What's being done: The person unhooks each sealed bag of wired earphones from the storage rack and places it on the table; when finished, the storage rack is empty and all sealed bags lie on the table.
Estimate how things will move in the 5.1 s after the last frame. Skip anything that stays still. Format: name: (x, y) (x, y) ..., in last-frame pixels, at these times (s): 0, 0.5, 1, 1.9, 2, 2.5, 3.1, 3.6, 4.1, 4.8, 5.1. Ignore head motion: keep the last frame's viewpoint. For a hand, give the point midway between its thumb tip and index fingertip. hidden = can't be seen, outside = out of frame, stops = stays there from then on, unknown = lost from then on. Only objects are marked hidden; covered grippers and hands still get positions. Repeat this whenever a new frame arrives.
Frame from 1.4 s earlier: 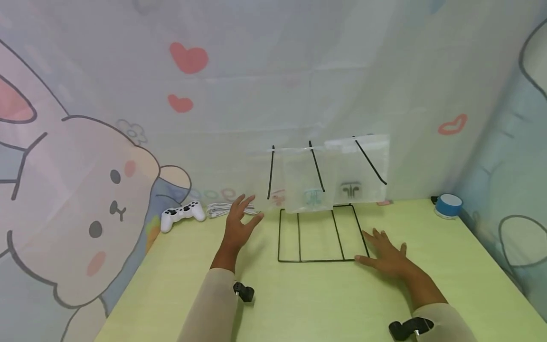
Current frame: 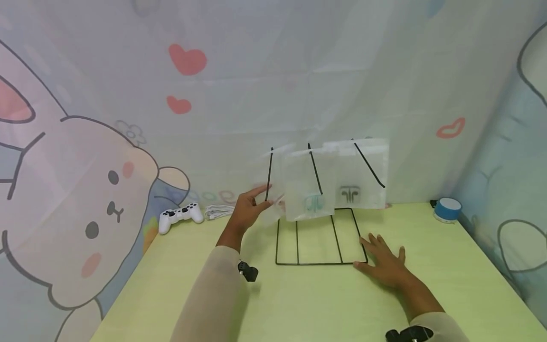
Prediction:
sealed bag with pink earphones: (270, 187) (267, 190) (264, 197) (259, 211) (259, 212) (257, 221) (255, 230) (253, 237) (252, 243) (255, 249) (261, 256)
left hand: (271, 192) (266, 191) (261, 195) (254, 204) (254, 206) (251, 213) (249, 222) (247, 229) (247, 238) (246, 245) (249, 248)

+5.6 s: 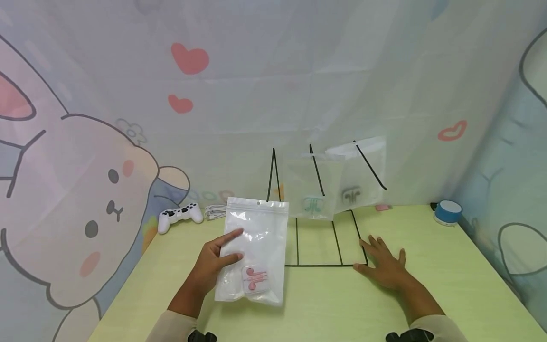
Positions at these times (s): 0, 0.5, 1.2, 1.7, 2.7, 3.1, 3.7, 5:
sealed bag with pink earphones: hidden (248, 250) (246, 247) (245, 249) (236, 252) stops
left hand: (244, 238) (240, 232) (242, 230) (241, 235) (246, 232) (257, 222) (272, 207) (304, 201)

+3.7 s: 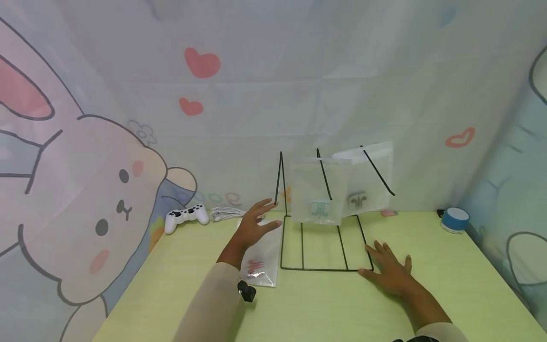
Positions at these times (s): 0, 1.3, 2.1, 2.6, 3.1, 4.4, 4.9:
sealed bag with teal earphones: (320, 192) (316, 193) (316, 197) (313, 202) (314, 209) (312, 224) (315, 229)
left hand: (277, 210) (309, 204) (310, 203) (306, 206) (305, 212) (300, 227) (300, 233)

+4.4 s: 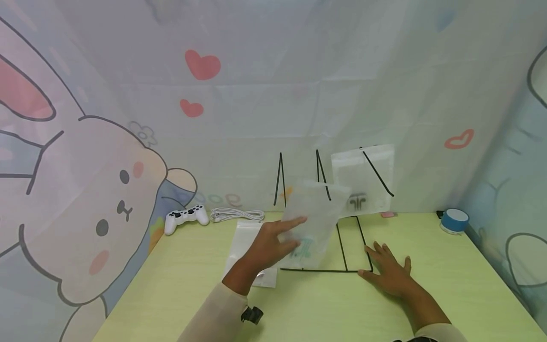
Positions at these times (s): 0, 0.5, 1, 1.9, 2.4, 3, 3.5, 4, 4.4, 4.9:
sealed bag with teal earphones: (311, 224) (314, 229) (315, 236) (307, 244) (299, 247) (282, 246) (264, 244) (244, 244) (231, 244) (219, 248)
left hand: (300, 227) (300, 233) (300, 239) (295, 244) (289, 239) (275, 237) (259, 236) (240, 235) (228, 236) (216, 237)

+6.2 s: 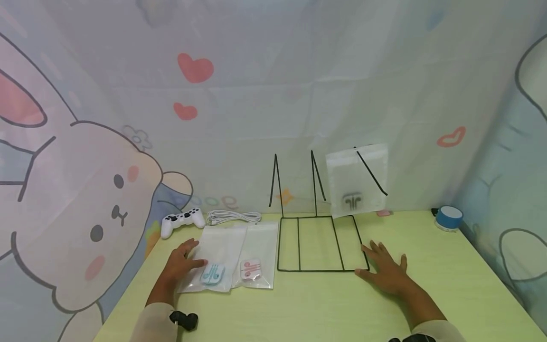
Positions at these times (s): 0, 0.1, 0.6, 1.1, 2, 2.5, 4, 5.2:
left hand: (206, 246) (206, 246) (223, 237) (246, 234) (279, 234) (295, 239) (304, 250) (304, 250)

